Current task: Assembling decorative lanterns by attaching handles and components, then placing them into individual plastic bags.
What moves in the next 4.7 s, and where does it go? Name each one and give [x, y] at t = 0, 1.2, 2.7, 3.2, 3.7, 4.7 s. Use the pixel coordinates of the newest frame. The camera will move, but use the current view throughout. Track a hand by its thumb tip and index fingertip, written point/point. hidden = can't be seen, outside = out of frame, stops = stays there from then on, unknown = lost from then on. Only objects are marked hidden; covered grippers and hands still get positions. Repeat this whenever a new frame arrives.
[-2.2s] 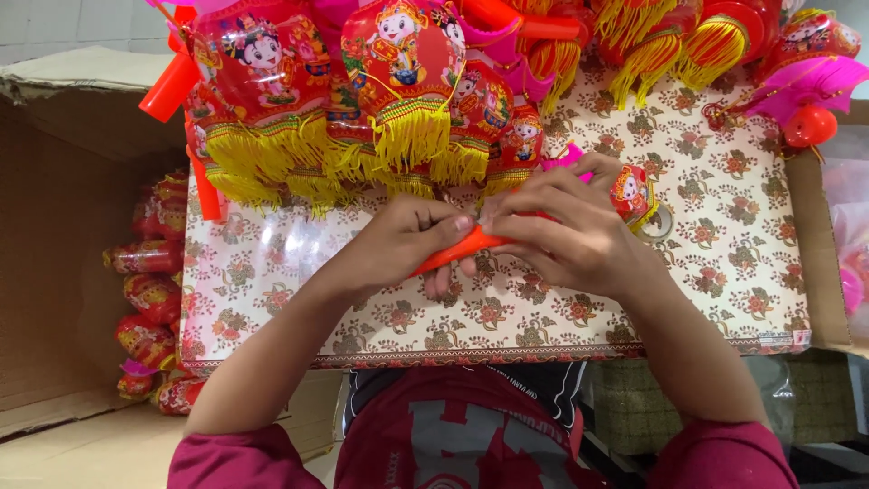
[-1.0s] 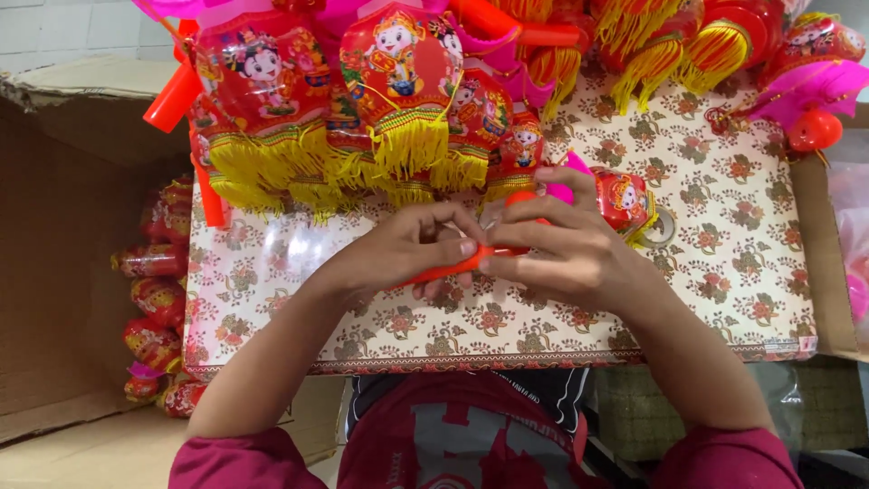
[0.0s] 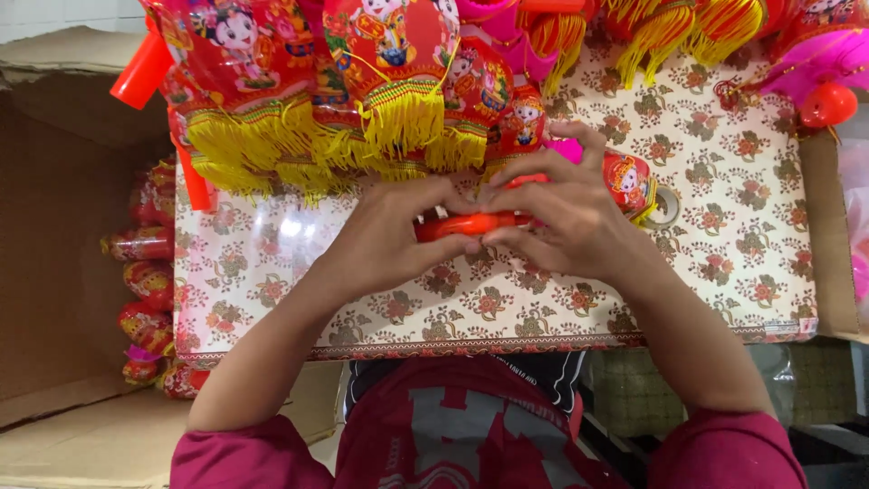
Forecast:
orange plastic handle tube: [441, 228] [452, 214] [423, 208] [425, 215] [425, 219] [444, 221]
small orange handle cap: [500, 221] [501, 208] hidden hidden hidden [486, 195]
left hand: [479, 245]/[469, 221] [477, 205]/[470, 199] [450, 203]/[464, 205] [455, 210]/[464, 206] [458, 216]/[460, 213] [451, 212]/[477, 205]
right hand: [483, 240]/[487, 215] [496, 215]/[495, 198] [489, 262]/[474, 249] [504, 255]/[478, 240] [492, 223]/[482, 220] [493, 206]/[492, 178]

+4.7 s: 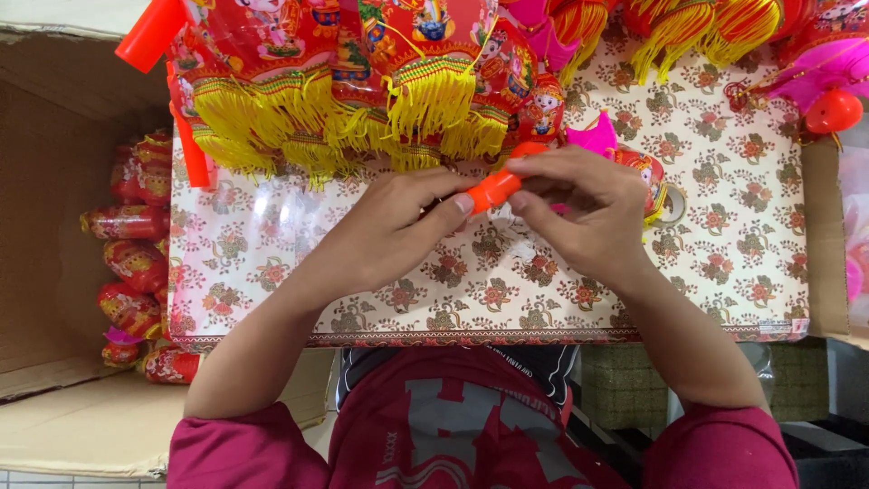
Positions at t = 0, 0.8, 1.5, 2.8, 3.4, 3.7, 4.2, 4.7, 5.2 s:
orange plastic handle tube: [462, 208] [440, 245] [451, 238] [469, 202] [455, 207] [472, 205] [454, 219] [462, 203] [461, 205]
small orange handle cap: [505, 183] [496, 226] [492, 230] [505, 199] [503, 198] [506, 198] [493, 218] [507, 197] [514, 200]
left hand: [472, 199]/[494, 193] [473, 213]/[461, 254] [475, 222]/[446, 265] [494, 222]/[454, 206] [485, 218]/[475, 192] [487, 214]/[479, 190] [471, 215]/[474, 220] [478, 219]/[475, 164] [491, 217]/[497, 181]
right hand: [512, 195]/[513, 166] [503, 228]/[503, 226] [491, 246]/[495, 229] [494, 209]/[510, 198] [484, 222]/[489, 176] [487, 207]/[507, 179] [485, 227]/[492, 203] [485, 212]/[499, 185] [496, 231]/[519, 192]

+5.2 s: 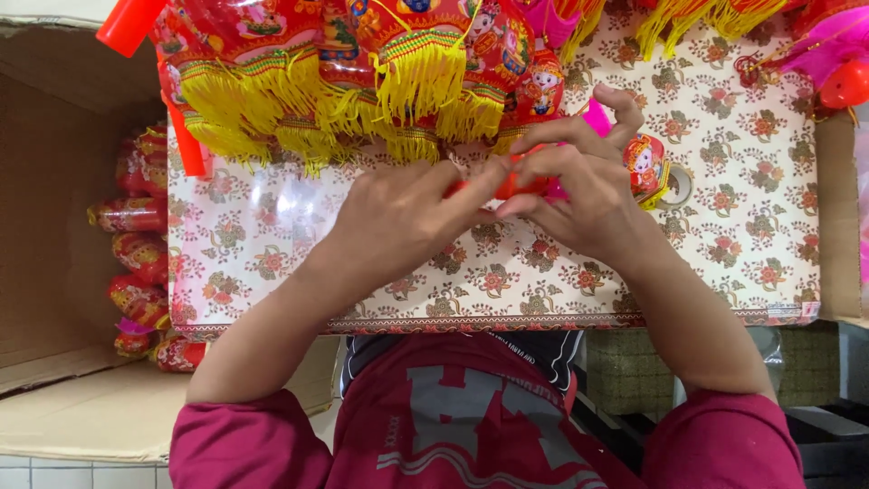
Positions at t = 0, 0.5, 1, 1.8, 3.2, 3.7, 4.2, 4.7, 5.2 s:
orange plastic handle tube: [459, 187] [469, 184] [460, 220] [449, 183] [438, 186] [448, 193] [437, 197] [449, 193] [449, 182]
small orange handle cap: [513, 182] [512, 175] [490, 212] [477, 208] [494, 185] [493, 186] [495, 189] [501, 184] [508, 174]
left hand: [490, 200]/[496, 162] [500, 203]/[472, 169] [475, 217]/[460, 242] [463, 179]/[481, 191] [468, 210]/[463, 169] [458, 177]/[461, 190] [464, 217]/[469, 176] [454, 162]/[455, 170] [474, 201]/[473, 153]
right hand: [494, 214]/[518, 174] [496, 192]/[517, 166] [491, 209]/[497, 227] [504, 167]/[501, 172] [494, 193]/[495, 180] [487, 199]/[489, 183] [489, 205]/[495, 187] [493, 194]/[497, 181] [505, 191]/[508, 167]

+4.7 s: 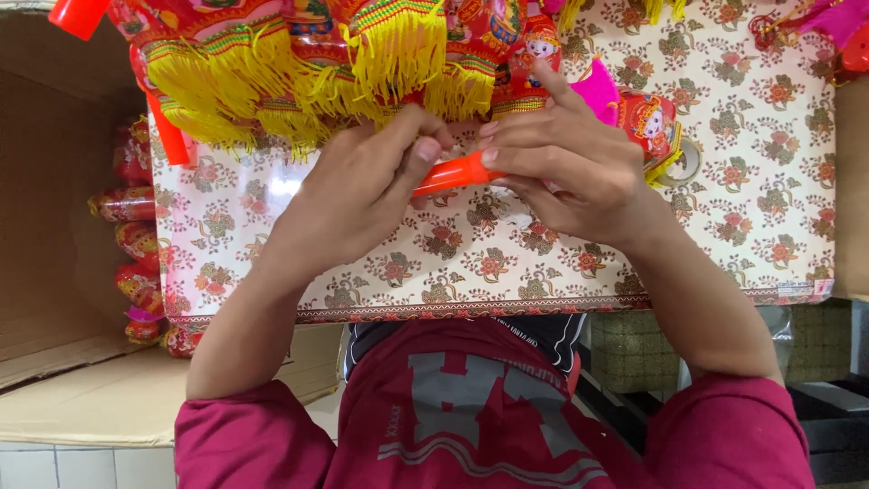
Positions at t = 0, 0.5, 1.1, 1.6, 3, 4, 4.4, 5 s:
orange plastic handle tube: [434, 178] [434, 166] [459, 162] [453, 144] [449, 154] [478, 156] [482, 153] [471, 152]
small orange handle cap: [489, 166] [495, 155] [513, 156] [521, 135] [514, 152] [540, 134] [534, 133] [522, 132]
left hand: [438, 145]/[441, 152] [463, 184]/[458, 134] [493, 196]/[434, 144] [472, 157]/[435, 120] [460, 155]/[434, 145] [472, 174]/[483, 116] [474, 171]/[476, 137] [471, 171]/[470, 141]
right hand: [482, 177]/[484, 163] [493, 173]/[496, 147] [509, 168]/[514, 139] [517, 149]/[524, 121] [508, 167]/[516, 138] [555, 132]/[527, 102] [707, 30]/[612, 25] [560, 137]/[550, 100]

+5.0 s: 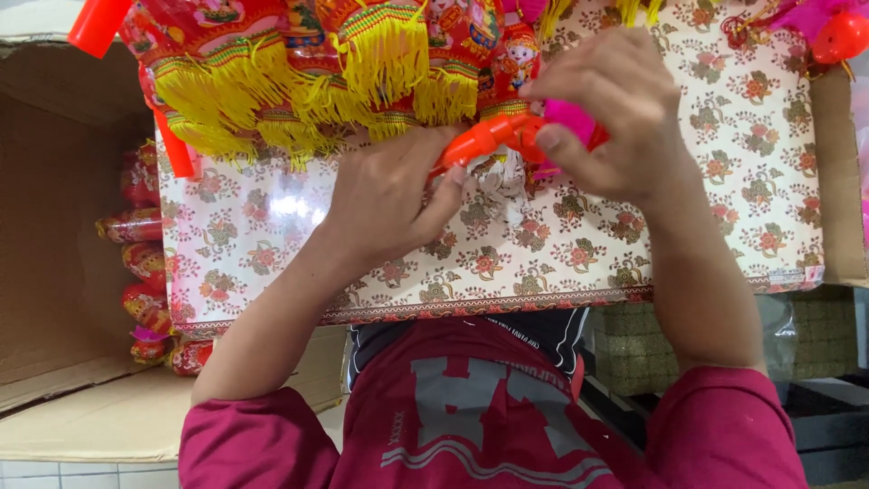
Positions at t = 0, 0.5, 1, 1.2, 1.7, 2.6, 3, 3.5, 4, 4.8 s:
orange plastic handle tube: [459, 149] [450, 177] [455, 167] [456, 171] [457, 159] [438, 160] [441, 175] [446, 164] [433, 157] [435, 143]
small orange handle cap: [505, 128] [509, 159] [497, 161] [502, 161] [504, 151] [502, 155] [493, 175] [499, 160] [494, 158] [504, 144]
left hand: [459, 166]/[458, 140] [496, 199]/[463, 153] [476, 182]/[455, 153] [486, 196]/[462, 151] [475, 175]/[469, 138] [476, 181]/[454, 136] [474, 199]/[444, 162] [468, 185]/[445, 143] [470, 167]/[444, 140] [452, 156]/[438, 138]
right hand: [540, 130]/[531, 99] [484, 184]/[497, 147] [475, 164]/[488, 146] [480, 171]/[491, 143] [479, 166]/[497, 139] [483, 158]/[496, 138] [474, 181]/[491, 165] [480, 166]/[491, 145] [475, 162]/[490, 147] [494, 130]/[507, 142]

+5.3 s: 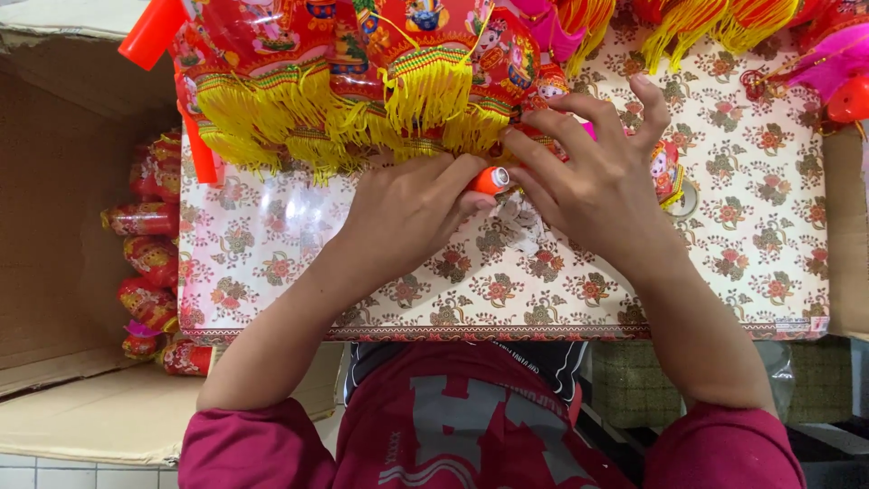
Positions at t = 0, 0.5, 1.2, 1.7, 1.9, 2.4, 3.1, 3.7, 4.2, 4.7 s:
orange plastic handle tube: [472, 183] [479, 202] [442, 171] [482, 218] [513, 224] [537, 250] [508, 230] [457, 178] [471, 184] [462, 179]
small orange handle cap: [509, 200] [492, 219] stops
blue and white battery: [501, 177] [518, 201] [491, 221] [707, 212] [688, 207] [686, 192] stops
blue and white battery: hidden hidden hidden hidden hidden hidden [718, 235] [679, 207] [673, 210] [673, 210]
left hand: [494, 200]/[477, 175] [488, 198]/[479, 192] [453, 162]/[448, 176] [499, 216]/[489, 213] [517, 231]/[522, 215] [538, 253]/[533, 248] [502, 245]/[514, 180] [449, 207]/[457, 189] [468, 203]/[449, 192] [467, 194]/[443, 169]
right hand: [505, 162]/[512, 139] [518, 197]/[512, 190] [502, 226]/[508, 220] [718, 217]/[722, 210] [681, 221]/[693, 212] [616, 276]/[613, 233] [730, 243]/[716, 249] [686, 212]/[704, 189] [499, 215]/[468, 216] [502, 219]/[484, 213]

